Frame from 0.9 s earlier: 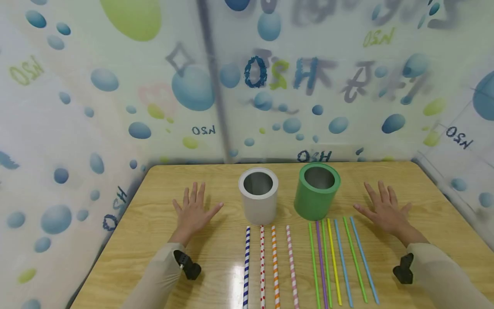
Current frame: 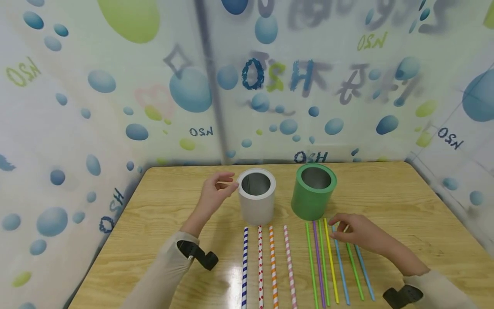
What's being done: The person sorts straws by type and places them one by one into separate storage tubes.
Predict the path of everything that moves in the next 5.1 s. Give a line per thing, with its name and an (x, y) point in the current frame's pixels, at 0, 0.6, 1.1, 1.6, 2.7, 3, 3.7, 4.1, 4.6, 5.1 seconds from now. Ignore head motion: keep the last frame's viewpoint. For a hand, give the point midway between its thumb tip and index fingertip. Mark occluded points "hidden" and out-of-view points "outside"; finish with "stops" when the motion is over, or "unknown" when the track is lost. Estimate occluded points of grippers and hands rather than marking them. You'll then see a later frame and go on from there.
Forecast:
pink and white striped straw: (290, 266) (290, 266) (290, 265) (291, 266) (285, 210) (279, 186) (260, 150) (252, 162) (255, 177) (254, 186)
right hand: (324, 230) (287, 234) (281, 236) (281, 237) (277, 179) (272, 155) (251, 119) (241, 132) (245, 153) (246, 164)

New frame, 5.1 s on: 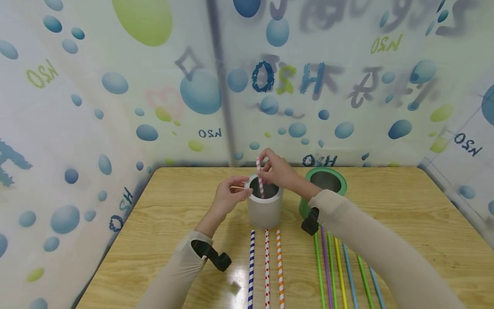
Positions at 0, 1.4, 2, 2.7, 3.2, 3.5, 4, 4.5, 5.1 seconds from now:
right hand: (254, 167) (257, 169) (268, 182) (282, 221) (278, 236) (276, 238) stops

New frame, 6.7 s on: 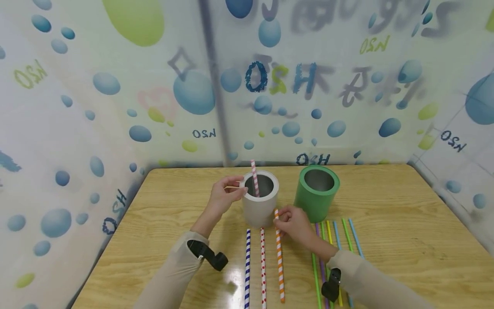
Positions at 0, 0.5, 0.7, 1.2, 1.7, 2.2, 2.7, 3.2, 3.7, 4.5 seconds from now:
orange and white striped straw: (279, 257) (279, 241) (280, 233) (279, 213) (274, 187) (271, 167) (268, 153) (267, 168) (264, 183) (263, 189)
right hand: (272, 219) (274, 206) (276, 199) (277, 180) (272, 156) (267, 136) (264, 121) (263, 137) (258, 157) (255, 168)

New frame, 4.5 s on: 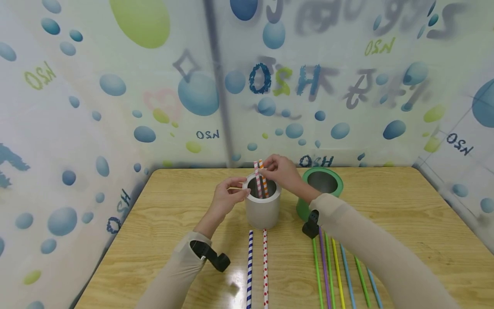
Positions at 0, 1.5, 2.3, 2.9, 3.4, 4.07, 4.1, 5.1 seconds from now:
right hand: (258, 169) (272, 185) (269, 230) (263, 236) stops

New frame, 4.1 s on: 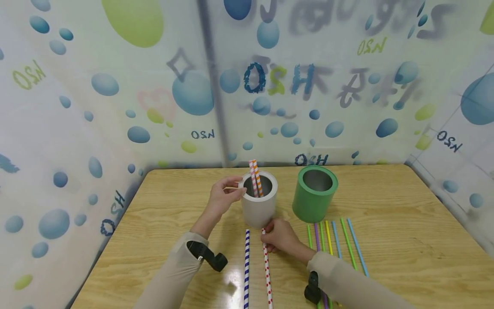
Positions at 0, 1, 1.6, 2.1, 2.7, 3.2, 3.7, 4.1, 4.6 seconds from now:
white straw with red dots: (267, 270) (269, 271) (272, 265) (273, 257) (274, 246) (269, 221) (264, 191) (263, 174) (263, 157)
right hand: (260, 237) (260, 237) (263, 226) (264, 217) (266, 206) (263, 184) (261, 156) (262, 139) (263, 123)

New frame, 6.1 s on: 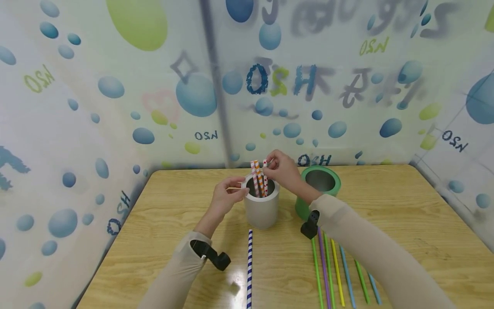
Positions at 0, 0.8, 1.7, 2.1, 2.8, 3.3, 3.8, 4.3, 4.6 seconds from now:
right hand: (261, 166) (258, 169) (257, 167) (256, 168) (266, 178) (269, 193) (265, 214) (254, 233) (249, 238)

